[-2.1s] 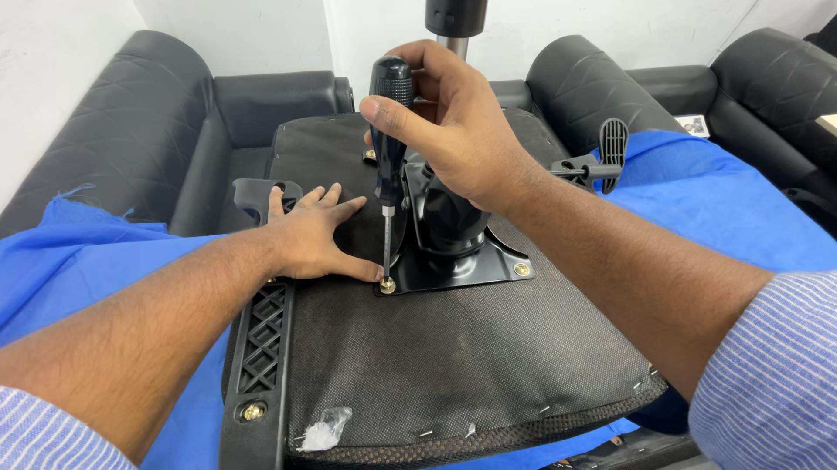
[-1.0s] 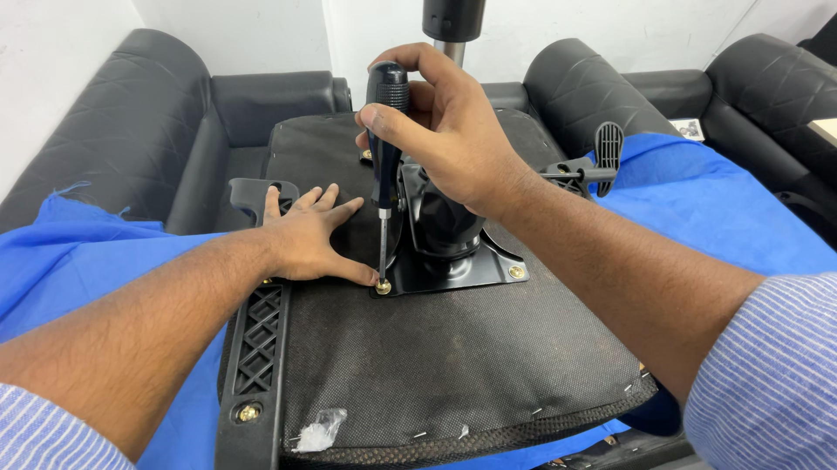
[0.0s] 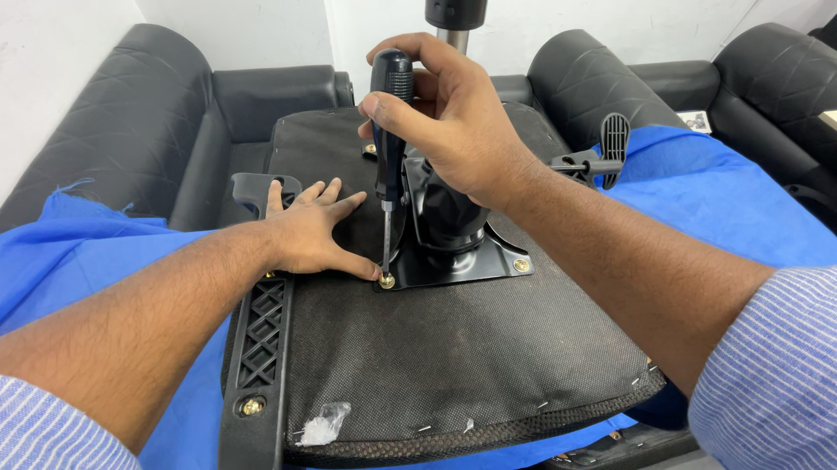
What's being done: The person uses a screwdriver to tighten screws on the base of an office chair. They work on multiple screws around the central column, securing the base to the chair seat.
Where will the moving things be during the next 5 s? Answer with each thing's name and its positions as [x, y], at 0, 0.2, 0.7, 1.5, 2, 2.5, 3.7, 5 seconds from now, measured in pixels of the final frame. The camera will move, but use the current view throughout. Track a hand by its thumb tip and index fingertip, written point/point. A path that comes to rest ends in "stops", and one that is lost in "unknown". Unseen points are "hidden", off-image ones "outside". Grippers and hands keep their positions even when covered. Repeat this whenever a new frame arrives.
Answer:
right hand: [369, 109]/[369, 67] [380, 108]/[376, 51] [368, 99]/[365, 59] [371, 90]/[365, 56] [383, 80]/[363, 62] [410, 51]/[397, 76] [410, 51]/[377, 78] [382, 89]/[371, 55]

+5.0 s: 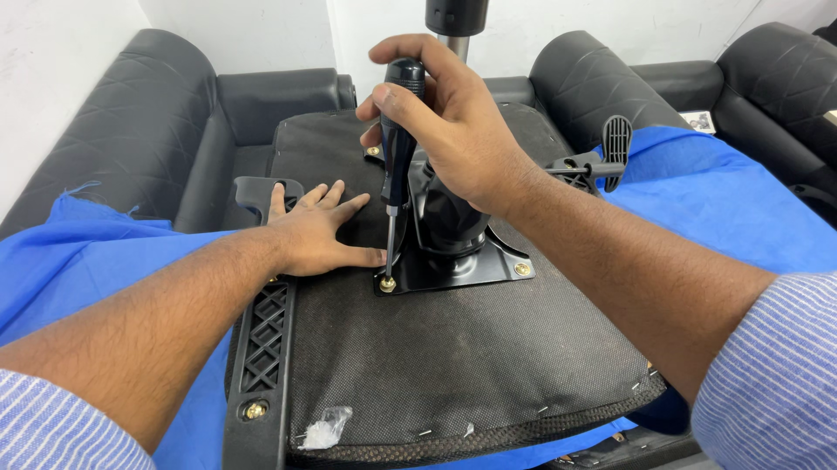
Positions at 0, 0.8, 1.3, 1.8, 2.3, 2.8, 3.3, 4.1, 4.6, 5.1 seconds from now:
right hand: [384, 96]/[373, 63] [371, 111]/[369, 71] [364, 114]/[373, 73] [363, 109]/[369, 62] [367, 119]/[370, 71] [361, 123]/[366, 66] [362, 115]/[367, 57] [362, 106]/[367, 62] [365, 120]/[363, 65] [367, 111]/[381, 37]

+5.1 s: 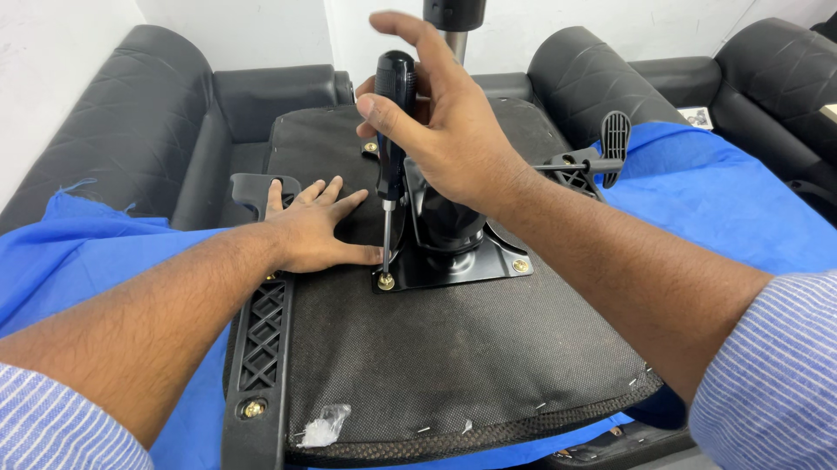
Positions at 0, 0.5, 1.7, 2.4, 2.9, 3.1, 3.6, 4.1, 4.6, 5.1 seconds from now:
right hand: [364, 106]/[378, 30] [362, 116]/[362, 62] [385, 83]/[381, 65] [407, 57]/[394, 71] [409, 53]/[394, 72] [388, 64]/[392, 74] [395, 62]/[376, 80] [368, 95]/[376, 84] [368, 95]/[370, 89] [363, 87]/[367, 73]

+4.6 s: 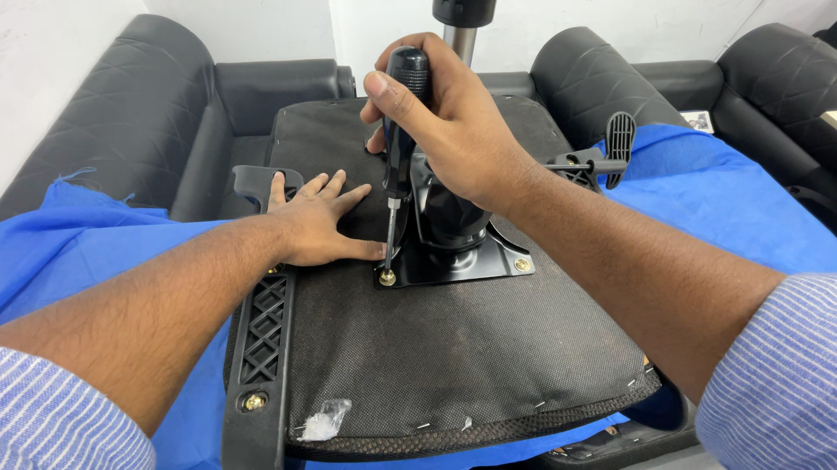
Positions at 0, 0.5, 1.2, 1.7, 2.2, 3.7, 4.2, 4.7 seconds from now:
right hand: [375, 87]/[377, 81] [370, 79]/[374, 65] [378, 87]/[382, 78] [383, 70]/[381, 85] [392, 79]/[380, 82] [408, 55]/[403, 79] [409, 52]/[384, 89] [415, 46]/[380, 82]

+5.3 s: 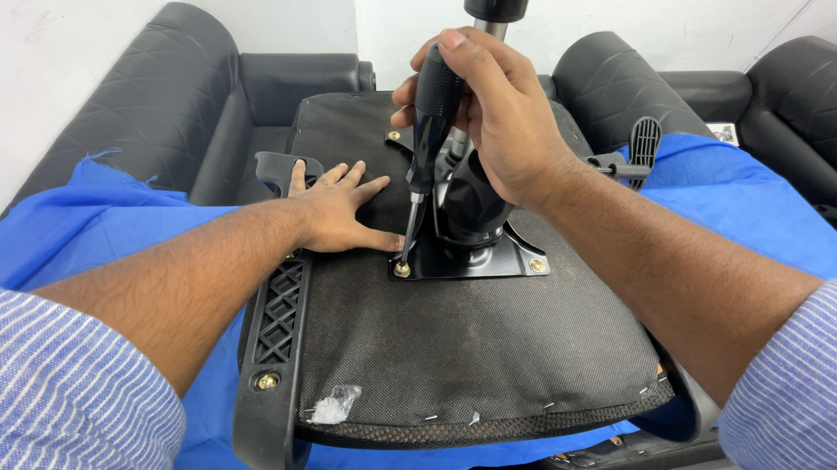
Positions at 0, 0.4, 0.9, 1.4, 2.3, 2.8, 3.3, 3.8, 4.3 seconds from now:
right hand: [455, 38]/[415, 70] [452, 34]/[411, 71] [454, 40]/[433, 73] [438, 52]/[428, 75] [438, 55]/[427, 59] [437, 52]/[422, 61] [418, 70]/[424, 68] [411, 77]/[416, 73] [408, 77]/[419, 71]

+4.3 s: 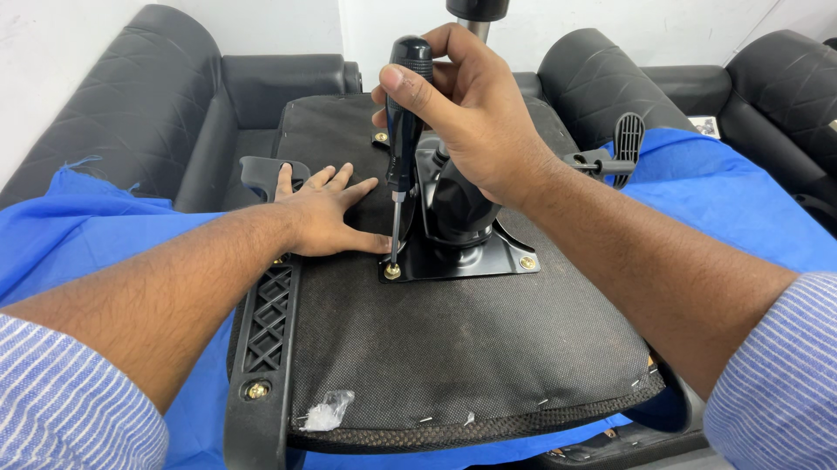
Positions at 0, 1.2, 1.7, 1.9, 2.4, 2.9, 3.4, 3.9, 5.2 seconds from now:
right hand: [389, 78]/[400, 71] [400, 77]/[389, 76] [394, 79]/[387, 46] [389, 89]/[387, 55] [389, 88]/[407, 63] [386, 93]/[406, 59] [386, 89]/[404, 70] [384, 89]/[390, 39] [390, 95]/[390, 38]

